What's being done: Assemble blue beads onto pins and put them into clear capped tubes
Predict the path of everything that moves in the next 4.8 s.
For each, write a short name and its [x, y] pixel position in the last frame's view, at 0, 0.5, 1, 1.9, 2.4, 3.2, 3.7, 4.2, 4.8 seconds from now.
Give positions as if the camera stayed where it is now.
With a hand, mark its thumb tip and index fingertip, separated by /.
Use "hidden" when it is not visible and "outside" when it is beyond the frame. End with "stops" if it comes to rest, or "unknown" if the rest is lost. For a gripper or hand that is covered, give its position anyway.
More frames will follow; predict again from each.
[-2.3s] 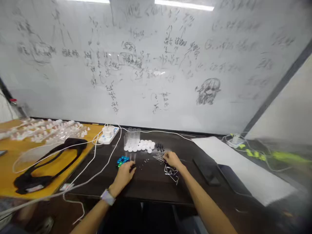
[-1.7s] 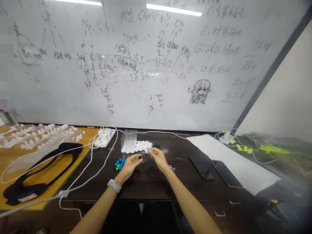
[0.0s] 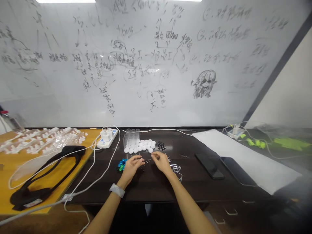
right hand: [152, 155]/[150, 156] [152, 159]/[151, 160] [148, 158]/[146, 159] [146, 160]/[145, 161] [144, 160]/[144, 161] [145, 161]/[145, 161] [146, 161]/[144, 163] stops

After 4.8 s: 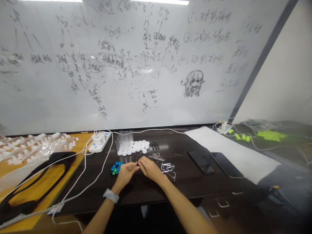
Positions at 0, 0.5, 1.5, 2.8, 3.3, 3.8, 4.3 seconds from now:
small silver hex key: hidden hidden [158, 151] [143, 161] stops
right hand: [140, 164]/[138, 166] [138, 163]/[138, 164] [159, 151]/[158, 151] [144, 158]/[144, 157] [143, 159]/[144, 159] [143, 162]/[140, 163] [144, 164]/[140, 165]

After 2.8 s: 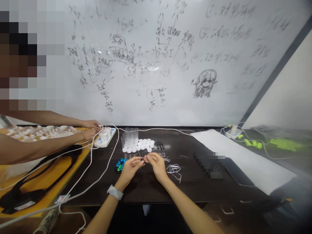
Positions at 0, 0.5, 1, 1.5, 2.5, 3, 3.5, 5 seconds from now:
left hand: [143, 163]/[143, 159] [143, 163]/[142, 159] [143, 162]/[142, 158] [143, 163]/[143, 159] [141, 162]/[141, 159] [142, 163]/[141, 159] [144, 164]/[143, 160] [145, 155]/[143, 153]
right hand: [147, 156]/[148, 155] [147, 157]/[147, 157] [147, 160]/[143, 161] [147, 162]/[143, 162] [145, 163]/[142, 163] [147, 161]/[145, 161] [147, 162]/[146, 163] [146, 154]/[144, 154]

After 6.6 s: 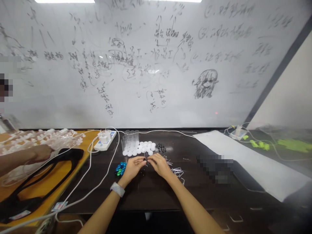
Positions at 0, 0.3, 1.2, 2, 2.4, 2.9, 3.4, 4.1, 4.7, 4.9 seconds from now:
small dark bead: [145, 159] [146, 160] [146, 161] [146, 160] [146, 160] [146, 161] [145, 161] [144, 161] [140, 156] [140, 154]
small silver hex key: [148, 159] [148, 160] [148, 161] [148, 160] [148, 160] [148, 161] [148, 161] [147, 161] [152, 160] [155, 162]
left hand: [146, 162]/[145, 158] [147, 163]/[146, 159] [147, 163]/[146, 159] [147, 163]/[146, 160] [147, 163]/[145, 159] [147, 163]/[145, 160] [147, 163]/[146, 160] [146, 163]/[144, 161] [143, 158]/[140, 157] [142, 157]/[140, 154]
right hand: [149, 160]/[146, 159] [150, 161]/[147, 161] [150, 160]/[148, 161] [150, 160]/[149, 162] [149, 161]/[147, 161] [149, 162]/[147, 162] [149, 161]/[147, 162] [149, 160]/[148, 163] [154, 159]/[154, 162] [158, 156]/[158, 156]

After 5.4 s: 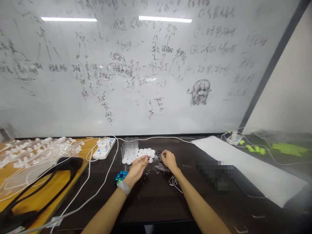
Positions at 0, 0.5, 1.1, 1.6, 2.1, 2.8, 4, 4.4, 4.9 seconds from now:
small black screw: [161, 155] [148, 159] stops
right hand: [162, 154]/[161, 155] [149, 161]/[147, 158] [149, 161]/[150, 160] [150, 160]/[149, 163] [150, 161]/[149, 157] stops

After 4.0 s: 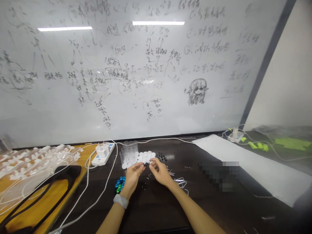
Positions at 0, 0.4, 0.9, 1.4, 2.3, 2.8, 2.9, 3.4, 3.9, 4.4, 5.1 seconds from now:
right hand: [150, 166]/[149, 162] [150, 166]/[149, 164] [151, 165]/[149, 164] [152, 165]/[149, 167] [151, 166]/[149, 166] [151, 166]/[149, 163] [152, 165]/[150, 168] [151, 166]/[149, 164] [152, 165]/[150, 169] [151, 166]/[149, 165] [151, 166]/[149, 168]

